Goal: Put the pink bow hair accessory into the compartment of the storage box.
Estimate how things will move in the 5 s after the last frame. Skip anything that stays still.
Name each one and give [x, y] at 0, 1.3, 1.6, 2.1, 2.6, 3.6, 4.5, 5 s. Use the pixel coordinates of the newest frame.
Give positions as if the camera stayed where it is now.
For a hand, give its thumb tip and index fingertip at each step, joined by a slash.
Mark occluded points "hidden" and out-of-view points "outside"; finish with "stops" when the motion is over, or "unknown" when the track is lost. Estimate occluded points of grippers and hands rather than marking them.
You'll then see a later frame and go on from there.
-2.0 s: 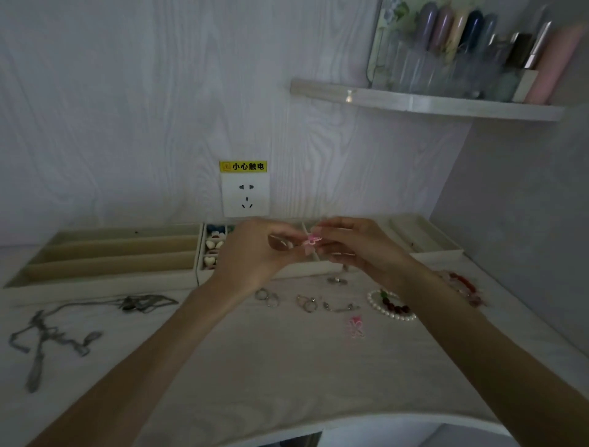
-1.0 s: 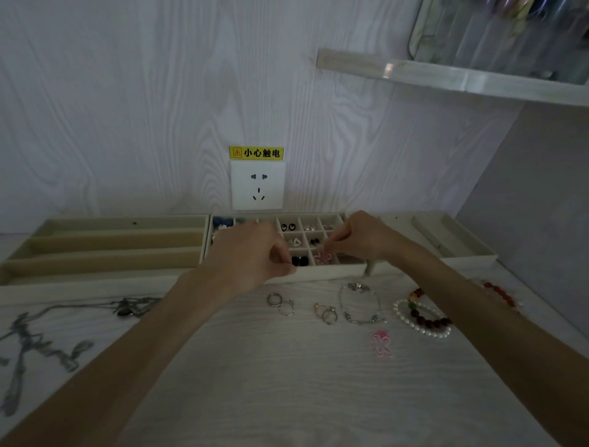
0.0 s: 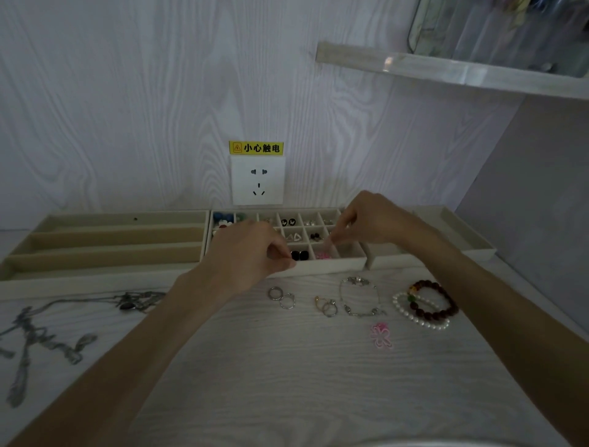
pink bow accessory: [382, 335] [387, 297] [369, 279] [325, 234] [325, 234] [322, 252] stops
left hand: [299, 259]/[295, 258] [394, 306]/[386, 298] [368, 285]/[367, 284] [331, 218]/[331, 216] [334, 222]/[336, 221] [309, 240]/[323, 242] [315, 241]/[333, 243] [313, 239]/[332, 240]
right hand: [323, 239]/[330, 237] [367, 270]/[378, 278] [352, 255]/[361, 270] [339, 191]/[331, 194] [331, 222]/[330, 218] [325, 240]/[320, 235] [340, 233]/[315, 244] [338, 230]/[308, 240]

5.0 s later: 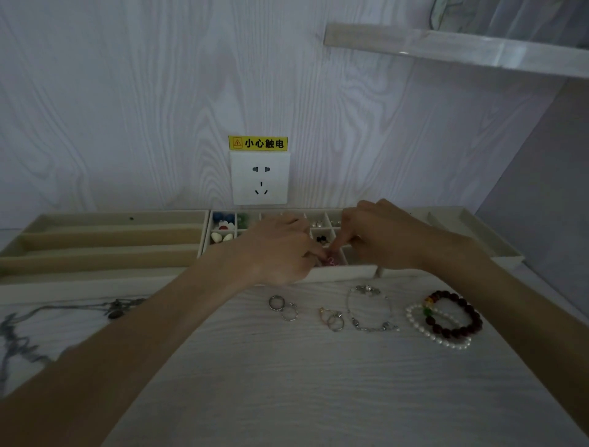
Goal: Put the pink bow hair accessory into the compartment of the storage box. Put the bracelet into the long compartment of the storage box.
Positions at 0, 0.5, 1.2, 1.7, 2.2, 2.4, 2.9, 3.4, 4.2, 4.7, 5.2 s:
dark silver ring: [277, 302] [277, 302] [277, 302] [277, 302] [277, 302] [277, 302] [278, 298] [272, 289] [276, 302] [276, 317] hidden
left hand: [318, 245]/[340, 245] [317, 241]/[339, 237] [314, 241]/[331, 238] [312, 241]/[331, 239] [267, 291]/[291, 278] [274, 300]/[290, 290] [283, 292]/[283, 284] [271, 281]/[276, 280] [275, 280]/[273, 290] [272, 293]/[267, 298] [345, 217]/[339, 230]
right hand: [346, 235]/[313, 245] [351, 240]/[320, 248] [351, 246]/[317, 250] [360, 244]/[335, 246] [341, 312]/[324, 303] [299, 315]/[292, 298] [288, 304]/[289, 309] [322, 285]/[324, 290] [351, 244]/[354, 250] [396, 279]/[367, 265] [410, 246]/[383, 231]

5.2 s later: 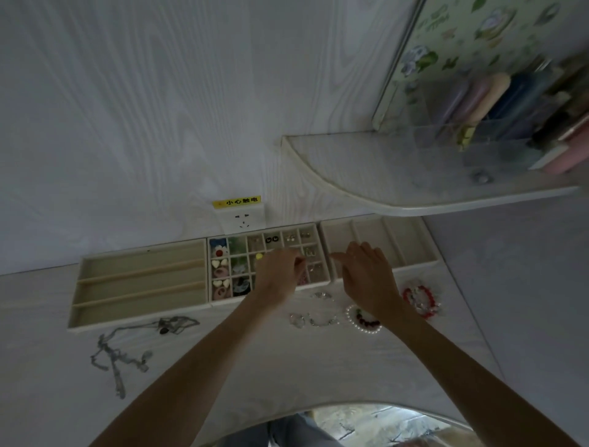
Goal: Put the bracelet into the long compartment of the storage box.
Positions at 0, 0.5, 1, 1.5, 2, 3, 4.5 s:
left hand: [307, 256]/[304, 260] [319, 260]/[318, 260] [320, 263]/[318, 269] [279, 296]/[279, 301] [292, 317]/[293, 314] [282, 317]/[284, 317] [303, 266]/[306, 264]
right hand: [352, 272]/[335, 259] [364, 285]/[347, 273] [354, 287]/[333, 278] [309, 330]/[311, 315] [303, 335]/[309, 327] [322, 262]/[322, 269] [358, 283]/[349, 278]

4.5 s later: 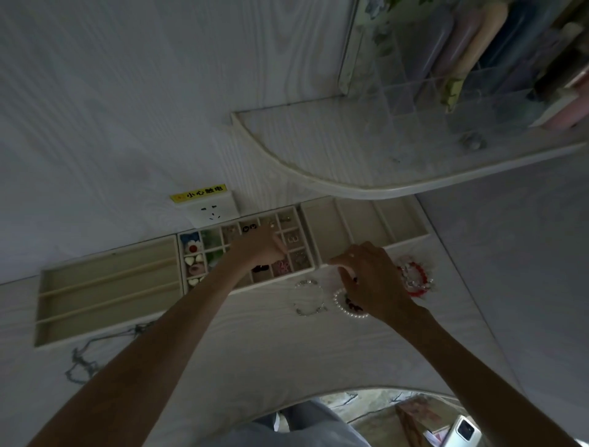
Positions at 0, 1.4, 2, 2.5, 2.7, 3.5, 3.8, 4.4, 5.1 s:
silver charm bracelet: [307, 298] [307, 298] [307, 298] [307, 298] [307, 298] [309, 298] [308, 301] [339, 236] [329, 221]
left hand: [283, 255]/[287, 252] [289, 287]/[305, 264] [284, 289]/[301, 263] [287, 286]/[303, 255] [285, 274]/[291, 250] [283, 315]/[288, 320] [297, 300]/[293, 285] [326, 233]/[323, 242] [312, 211]/[313, 204]
right hand: [343, 268]/[333, 264] [331, 271]/[299, 260] [330, 274]/[299, 265] [335, 267]/[304, 264] [347, 266]/[324, 262] [315, 277]/[318, 280] [315, 291]/[310, 294] [357, 230]/[354, 225] [334, 213]/[341, 213]

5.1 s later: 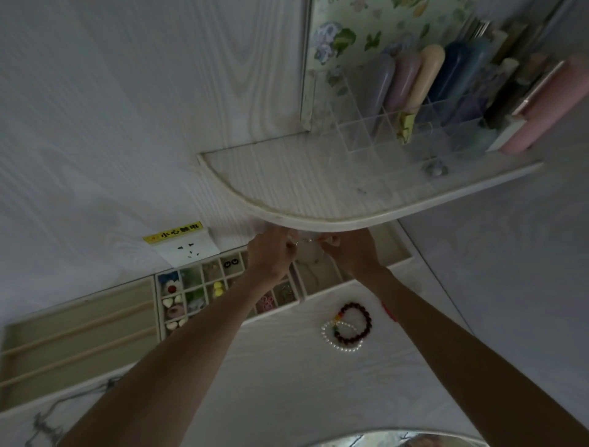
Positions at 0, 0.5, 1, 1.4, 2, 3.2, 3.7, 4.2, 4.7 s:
pale crystal bracelet: hidden hidden hidden hidden hidden hidden [396, 300] [379, 318] [370, 312]
red bead bracelet: [389, 312] [389, 312] [389, 312] [389, 312] [389, 312] [389, 312] [389, 312] [379, 332] [371, 341]
left hand: [294, 242]/[294, 234] [294, 240]/[293, 244] [298, 256]/[299, 255] [297, 257]/[301, 253] [296, 253]/[299, 249] [321, 334]/[333, 322] [308, 349]/[322, 321] [326, 329]/[337, 314] [364, 308]/[360, 314]
right hand: [316, 242]/[323, 242] [309, 272]/[318, 263] [316, 249]/[319, 254] [338, 254]/[325, 250] [321, 240]/[315, 240] [379, 322]/[365, 311] [410, 321]/[392, 305] [379, 331]/[382, 322] [376, 301]/[371, 299]

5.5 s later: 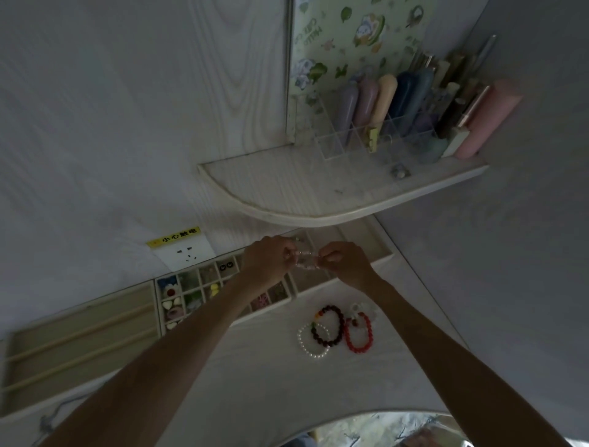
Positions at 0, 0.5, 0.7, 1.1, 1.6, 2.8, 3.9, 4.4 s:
pale crystal bracelet: [306, 260] [311, 267] [308, 270] [311, 272] [311, 277] [309, 279] stops
left hand: [296, 250]/[297, 247] [303, 258]/[302, 258] [304, 259]/[298, 259] [298, 272]/[306, 268] [304, 270]/[306, 271] [294, 277]/[303, 269] [288, 279]/[296, 275] [288, 284]/[304, 278]
right hand: [316, 262]/[319, 259] [318, 264]/[326, 270] [312, 261]/[325, 266] [315, 262]/[329, 266] [333, 265]/[310, 262] [328, 271]/[309, 271] [338, 273]/[310, 271] [329, 268]/[311, 268]

